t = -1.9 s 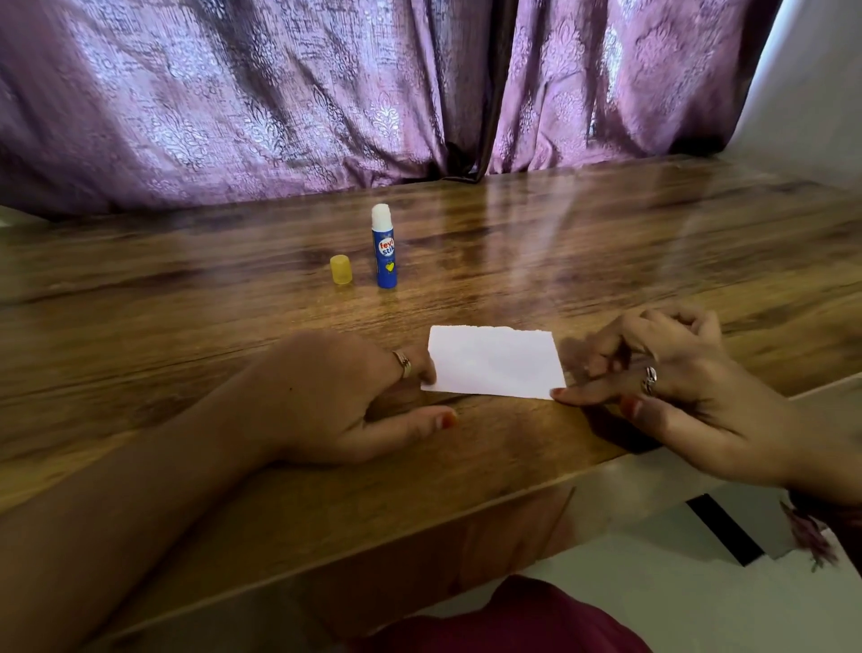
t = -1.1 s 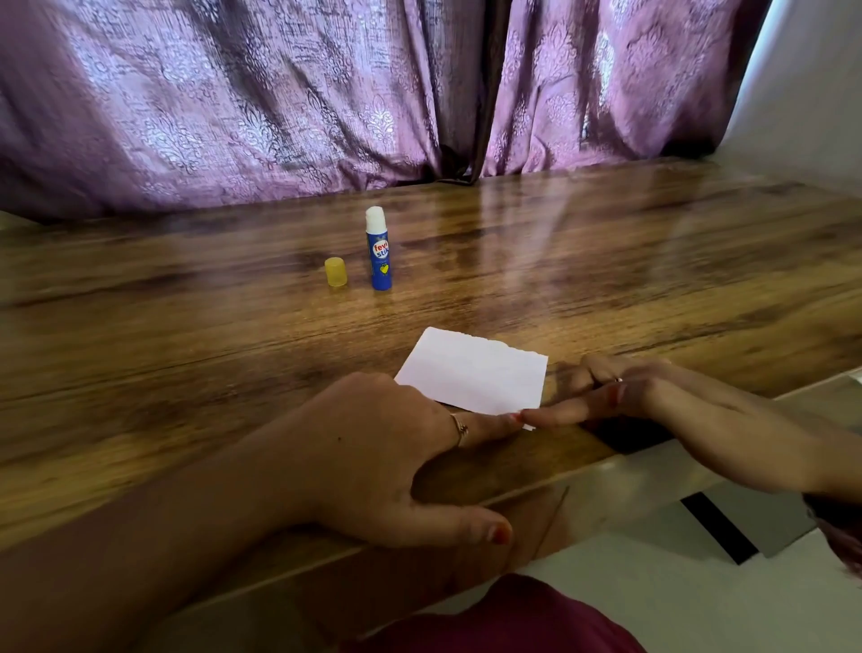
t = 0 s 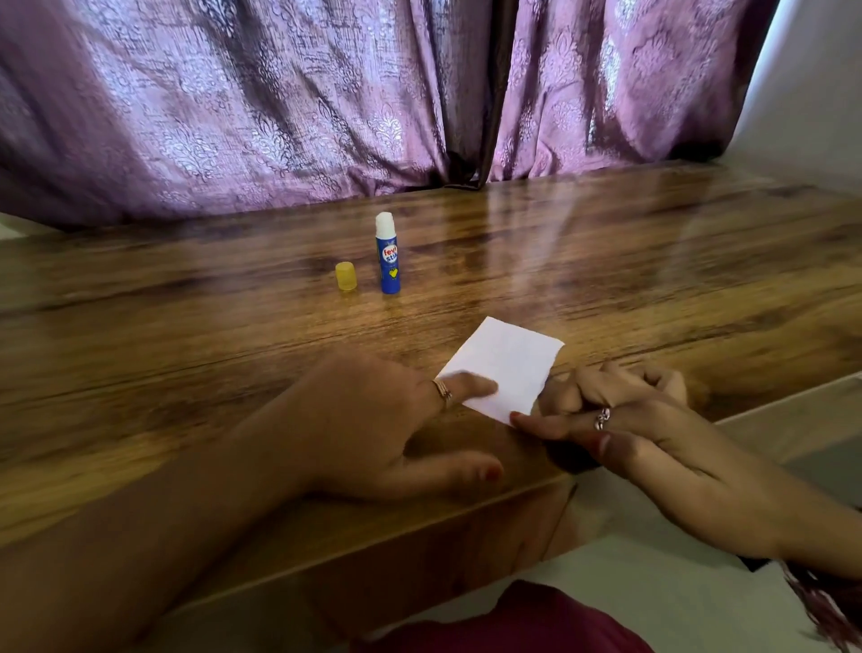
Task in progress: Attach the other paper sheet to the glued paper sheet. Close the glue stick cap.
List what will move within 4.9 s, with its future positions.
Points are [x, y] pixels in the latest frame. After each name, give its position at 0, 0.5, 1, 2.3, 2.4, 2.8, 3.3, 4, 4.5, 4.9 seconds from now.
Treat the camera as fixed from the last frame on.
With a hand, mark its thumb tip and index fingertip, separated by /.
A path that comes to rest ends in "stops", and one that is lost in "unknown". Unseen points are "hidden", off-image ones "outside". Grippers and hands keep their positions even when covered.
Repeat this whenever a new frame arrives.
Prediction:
white paper sheet: [501, 366] [505, 363] [494, 372] [520, 339] [528, 341] [508, 353] [509, 362] [503, 320] stops
blue glue stick: [388, 256] [388, 256] [388, 256] [388, 256] [388, 256] [388, 256] [388, 256] [388, 256] [388, 251] [390, 232]
left hand: [494, 462]/[508, 378] [499, 504]/[514, 404] [493, 507]/[511, 398] [454, 382]/[452, 344] [470, 390]/[468, 320] [475, 434]/[464, 330] [449, 347]/[422, 267] [374, 296]/[340, 266] [364, 279]/[337, 251] [351, 250]/[331, 227]

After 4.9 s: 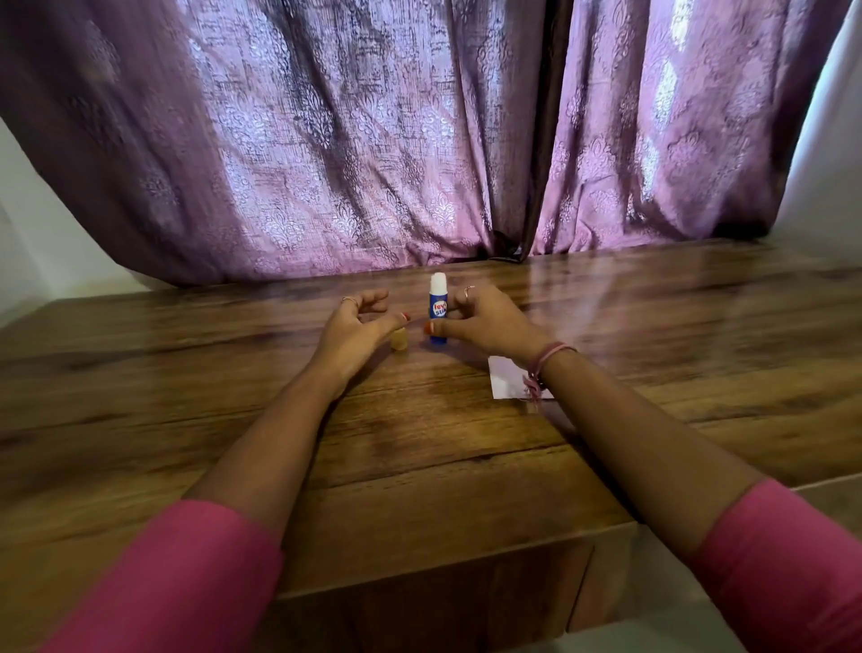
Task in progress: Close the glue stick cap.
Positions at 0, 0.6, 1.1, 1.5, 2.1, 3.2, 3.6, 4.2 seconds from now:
blue glue stick: [439, 308] [446, 314] [452, 317] [458, 314] [453, 319] stops
left hand: [405, 316]/[390, 297] [439, 317]/[461, 308] [449, 321]/[463, 306] [468, 318]/[455, 299] [454, 318]/[476, 296] [450, 312]/[467, 295] stops
right hand: [429, 331]/[434, 324] [453, 359]/[433, 349] [444, 371]/[433, 345] [444, 364]/[445, 343] [447, 372]/[437, 351] [437, 368]/[427, 359] [428, 376]/[436, 353] [439, 372]/[441, 357]

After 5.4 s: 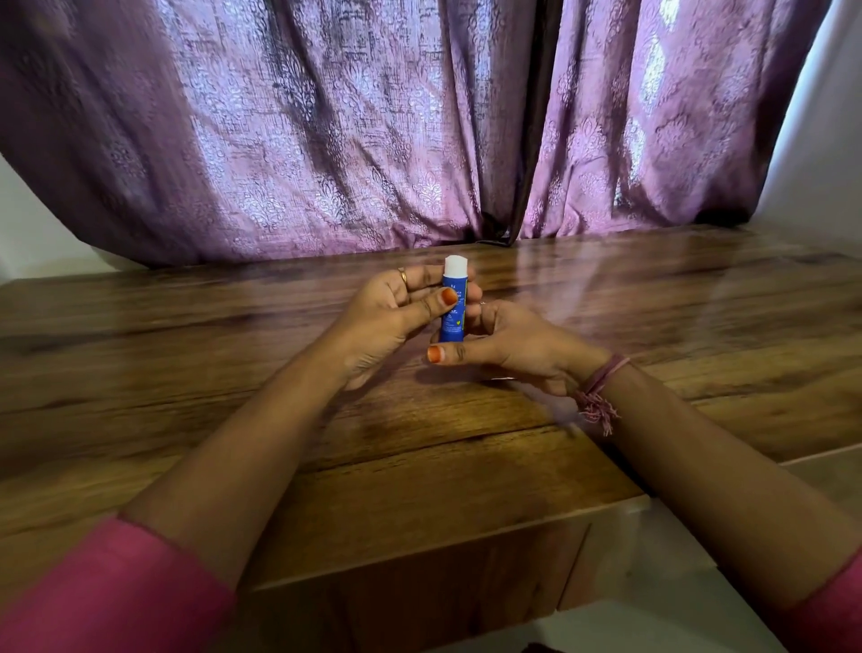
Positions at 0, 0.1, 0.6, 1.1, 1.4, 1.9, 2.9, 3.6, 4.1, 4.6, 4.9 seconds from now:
blue glue stick: [454, 302] [450, 298] [450, 302] [448, 302] [453, 298] [456, 299] [442, 301] [439, 301] [443, 295] [436, 299] [437, 303]
yellow glue stick cap: hidden hidden hidden hidden hidden [386, 318] [427, 263] [422, 269] [423, 258] [425, 261] [433, 268]
left hand: [453, 297]/[468, 277] [449, 295]/[463, 274] [451, 300]/[462, 280] [450, 303]/[457, 280] [448, 302]/[447, 258] [408, 328]/[394, 287] [433, 275]/[430, 251] [426, 279]/[427, 255] [436, 278]/[430, 237] [428, 293]/[427, 241] [440, 317]/[434, 244]
right hand: [431, 361]/[428, 344] [434, 358]/[423, 341] [439, 357]/[430, 335] [438, 355]/[431, 339] [439, 340]/[436, 323] [440, 340]/[448, 321] [435, 341]/[447, 322] [431, 336]/[447, 321] [428, 332]/[459, 304] [443, 341]/[445, 312] [443, 350]/[443, 321]

